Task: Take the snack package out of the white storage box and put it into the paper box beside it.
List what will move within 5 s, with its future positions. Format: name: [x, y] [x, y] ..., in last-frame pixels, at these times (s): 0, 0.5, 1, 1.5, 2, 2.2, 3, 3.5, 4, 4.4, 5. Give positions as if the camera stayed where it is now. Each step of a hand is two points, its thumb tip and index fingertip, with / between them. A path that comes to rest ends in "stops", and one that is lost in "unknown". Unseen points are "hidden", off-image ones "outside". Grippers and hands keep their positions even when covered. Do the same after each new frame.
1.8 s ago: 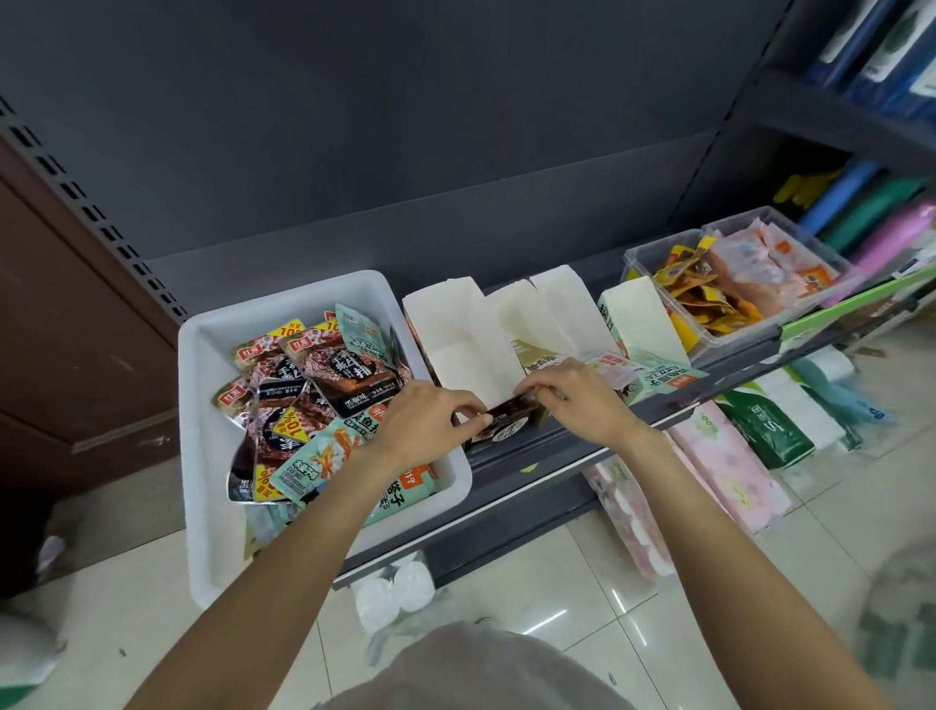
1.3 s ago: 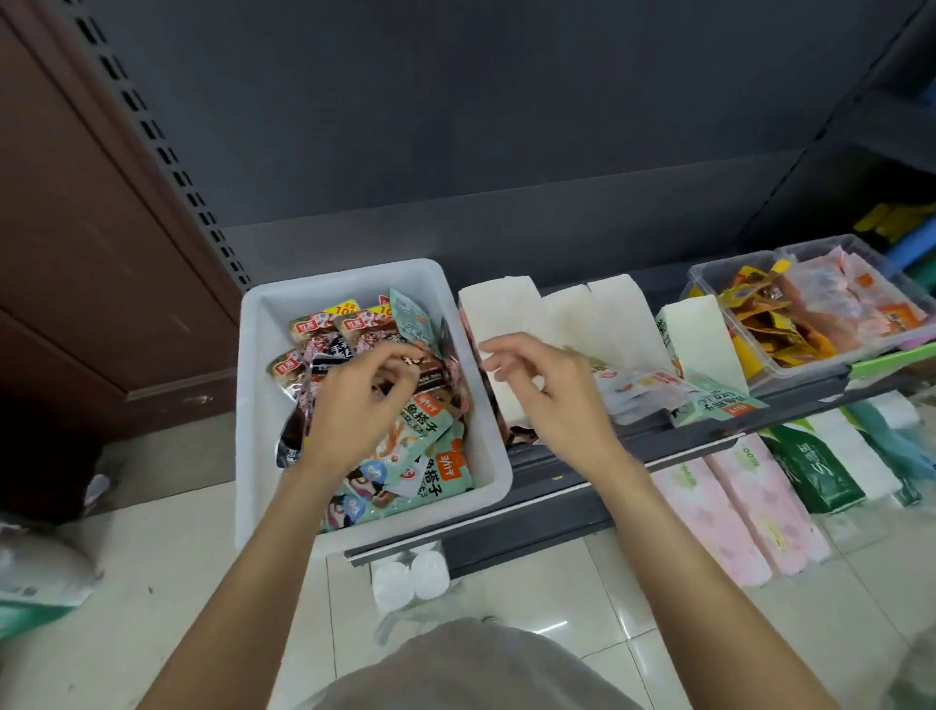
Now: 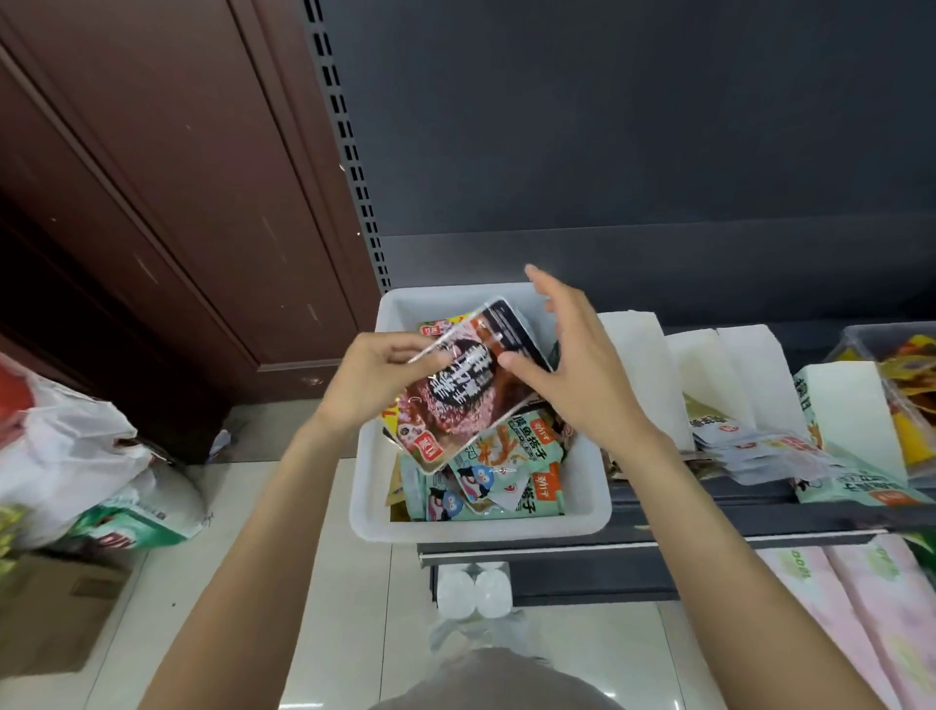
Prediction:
dark brown snack packet: [465, 382] [610, 340] [678, 385] [671, 431] [665, 457] [665, 457] [665, 457] [665, 457] [665, 457] hidden hidden
dark brown snack packet: [516, 360] [516, 360] [516, 360] [516, 360] [516, 360] [516, 360] [450, 347] [587, 334] [712, 350] [675, 407] [653, 441]
left hand: [453, 355]/[456, 352] [563, 339]/[563, 325] [648, 373]/[642, 367] [638, 421]/[632, 422] [536, 408]/[552, 394] [429, 396]/[427, 386] [437, 313]/[434, 303] [544, 321]/[549, 305] [692, 326]/[682, 323] [649, 395]/[642, 393] [551, 397]/[564, 388]
right hand: [500, 352]/[523, 271] [650, 363]/[664, 349] [714, 373]/[736, 355] [706, 417]/[703, 406] [680, 383]/[652, 373] [506, 422]/[498, 394] [477, 348]/[486, 287] [606, 336]/[613, 331] [756, 337]/[759, 335] [705, 390]/[711, 382] [660, 383]/[631, 373]

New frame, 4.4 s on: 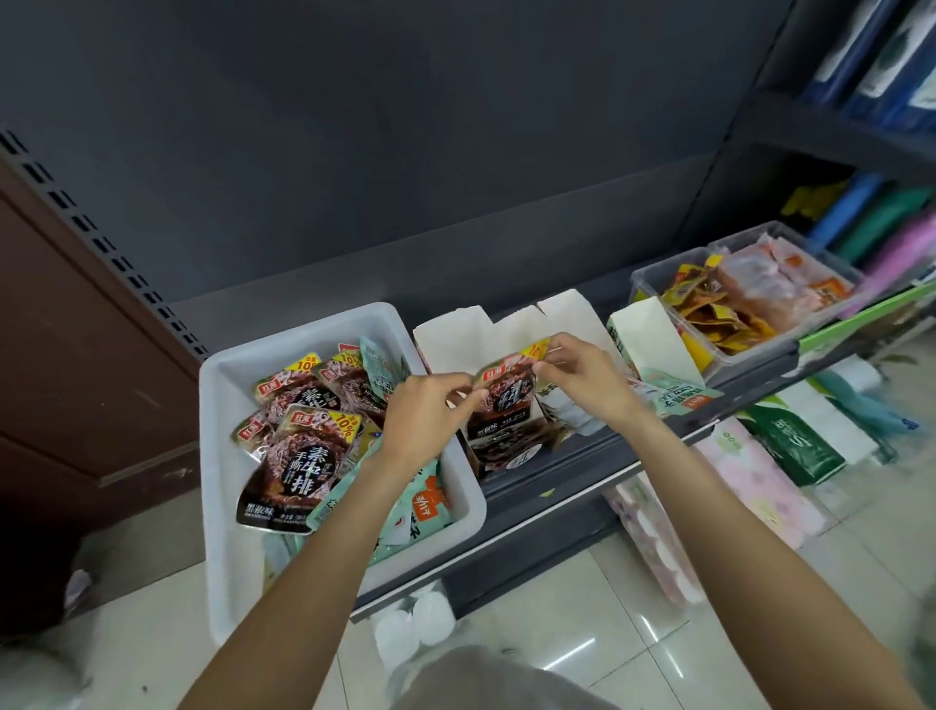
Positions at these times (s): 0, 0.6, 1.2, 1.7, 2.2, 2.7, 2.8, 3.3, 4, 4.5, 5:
dark brown snack packet: [507, 391] [492, 431] [492, 431] [492, 431] hidden hidden hidden hidden hidden hidden hidden
dark brown snack packet: [352, 385] [352, 385] [333, 376] [515, 356] [512, 412] stops
mint green snack packet: [336, 498] [336, 498] [336, 498] [336, 498] [336, 498] [336, 498] [363, 476] [333, 453] [718, 370] [766, 325] [685, 378]
left hand: [483, 387]/[480, 386] [397, 419]/[408, 406] [319, 389]/[324, 397] [491, 363]/[489, 358] [483, 402]/[490, 395] [394, 474]/[355, 438] [403, 500]/[350, 459] [370, 467]/[366, 440] [608, 383]/[601, 327] [652, 352]/[629, 323] [627, 365]/[620, 337]
right hand: [531, 365]/[535, 356] [484, 376]/[457, 374] [331, 443]/[341, 427] [543, 335]/[554, 325] [536, 388]/[531, 388] [424, 438]/[417, 421] [405, 474]/[406, 443] [409, 450]/[428, 399] [737, 396]/[750, 392] [757, 336]/[761, 330] [693, 388]/[687, 390]

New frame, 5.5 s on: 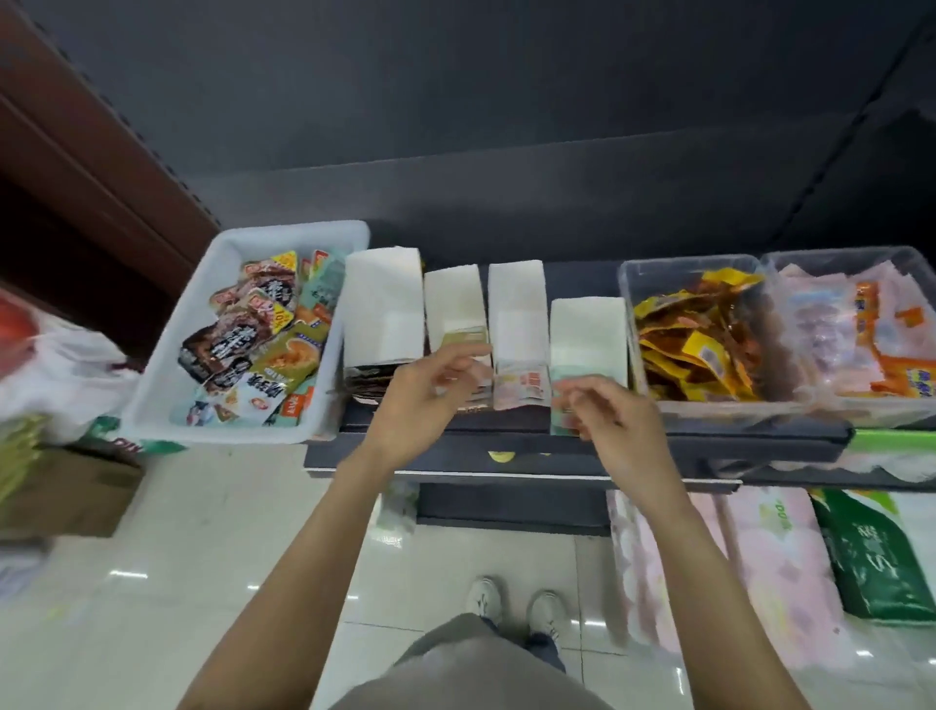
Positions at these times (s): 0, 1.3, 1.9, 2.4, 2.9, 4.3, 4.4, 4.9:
gold and white snack packet: [275, 375] [217, 338] [433, 328] [452, 350] [441, 346] stops
dark brown snack packet: [227, 378] [227, 378] [227, 378] [227, 378] [216, 363] [157, 281] [210, 294] [263, 347]
left hand: [476, 373]/[492, 354] [169, 325]/[172, 289] [361, 296]/[377, 257] [398, 335]/[430, 320] [233, 369]/[245, 347] [287, 290]/[299, 283] [322, 305]/[337, 296] [332, 352]/[348, 347]
right hand: [570, 392]/[554, 394] [217, 323]/[228, 302] [440, 352]/[443, 347] [450, 390]/[447, 361] [275, 383]/[261, 343] [325, 301]/[324, 296] [358, 307]/[361, 303] [402, 354]/[408, 355]

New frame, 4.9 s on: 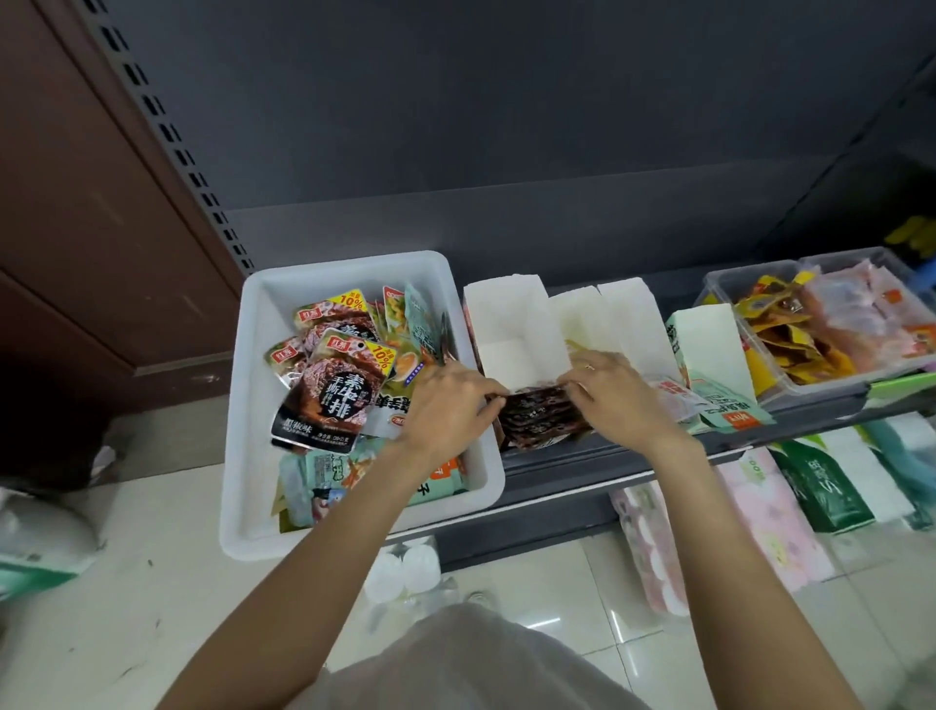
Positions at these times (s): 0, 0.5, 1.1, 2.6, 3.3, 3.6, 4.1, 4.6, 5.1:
dark brown snack packet: [333, 392] [336, 391] [398, 390] [538, 388] stops
mint green snack packet: [377, 471] [377, 471] [377, 471] [377, 471] [379, 425] [379, 393] [667, 411] [797, 362] [746, 395]
left hand: [502, 393]/[509, 386] [312, 403]/[290, 404] [360, 423]/[360, 384] [339, 405]/[339, 389] [385, 446]/[385, 388] [366, 395]/[375, 376] [642, 397]/[647, 377] [726, 357]/[718, 323] [742, 389]/[744, 375]
right hand: [571, 383]/[559, 384] [369, 425]/[363, 405] [441, 343]/[445, 318] [421, 404]/[405, 388] [405, 423]/[415, 405] [403, 396]/[409, 381] [700, 424]/[700, 415] [854, 394]/[844, 381] [770, 401]/[751, 379]

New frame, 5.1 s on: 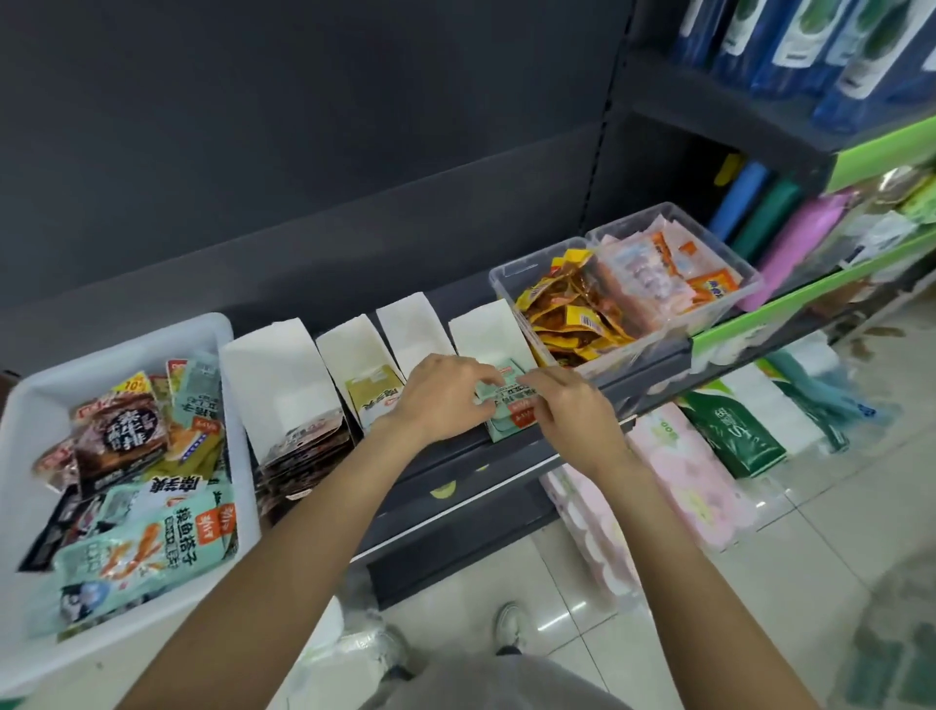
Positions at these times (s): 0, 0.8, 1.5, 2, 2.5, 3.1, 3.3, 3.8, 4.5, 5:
mint green snack packet: [509, 395] [476, 405] [476, 405] [476, 405] hidden hidden hidden hidden hidden hidden
mint green snack packet: [146, 549] [142, 546] [101, 509] [386, 353] [511, 399] [509, 390] stops
mint green snack packet: hidden hidden [129, 545] [129, 545] [129, 545] [129, 545] [129, 545] [137, 536] [78, 507] [189, 446]
left hand: [497, 392]/[506, 374] [140, 566]/[121, 509] [63, 521]/[61, 509] [306, 371]/[326, 351] [509, 385]/[506, 376] [227, 429]/[250, 437] [144, 507]/[142, 491] [149, 552]/[121, 494] [80, 511]/[72, 486] [206, 505]/[186, 424]
right hand: [538, 394]/[521, 376] [159, 570]/[158, 498] [129, 447]/[111, 440] [421, 366]/[412, 355] [535, 394]/[526, 383] [332, 422]/[310, 412] [187, 497]/[161, 481] [163, 559]/[166, 503] [178, 436]/[169, 434] [219, 435]/[216, 408]

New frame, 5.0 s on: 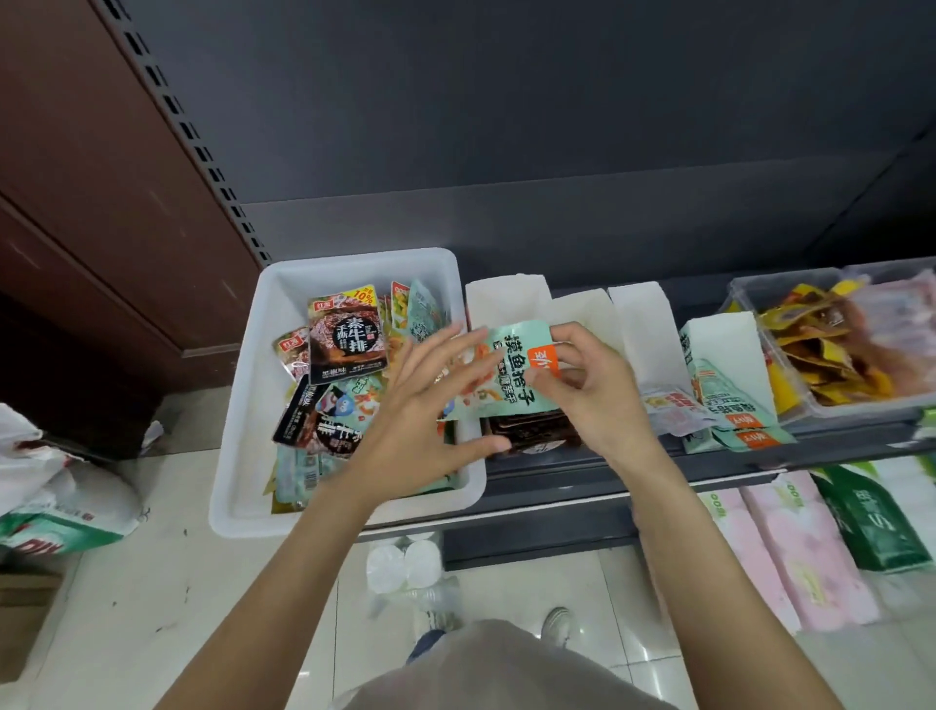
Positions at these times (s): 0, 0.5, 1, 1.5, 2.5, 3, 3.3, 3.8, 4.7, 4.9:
mint green snack packet: [505, 370] [800, 334] [777, 370] [751, 395] [732, 403] stops
gold and white snack packet: [398, 403] [398, 403] [398, 403] [398, 403] [393, 422] [400, 397] [442, 391] [690, 329] [603, 370] [603, 370]
left hand: [506, 431]/[502, 349] [767, 339]/[787, 331] [763, 369]/[759, 361] [755, 389]/[755, 379] [356, 448]/[339, 405] [367, 378]/[361, 335] [431, 415]/[432, 377] [645, 323]/[656, 313] [377, 386]/[383, 373] [341, 459]/[341, 424]
right hand: [521, 368]/[526, 342] [853, 325]/[852, 321] [819, 369]/[821, 368] [788, 409]/[793, 391] [386, 463]/[392, 393] [435, 333]/[435, 339] [475, 347]/[477, 322] [731, 327]/[718, 315] [448, 399]/[429, 391] [390, 440]/[395, 398]

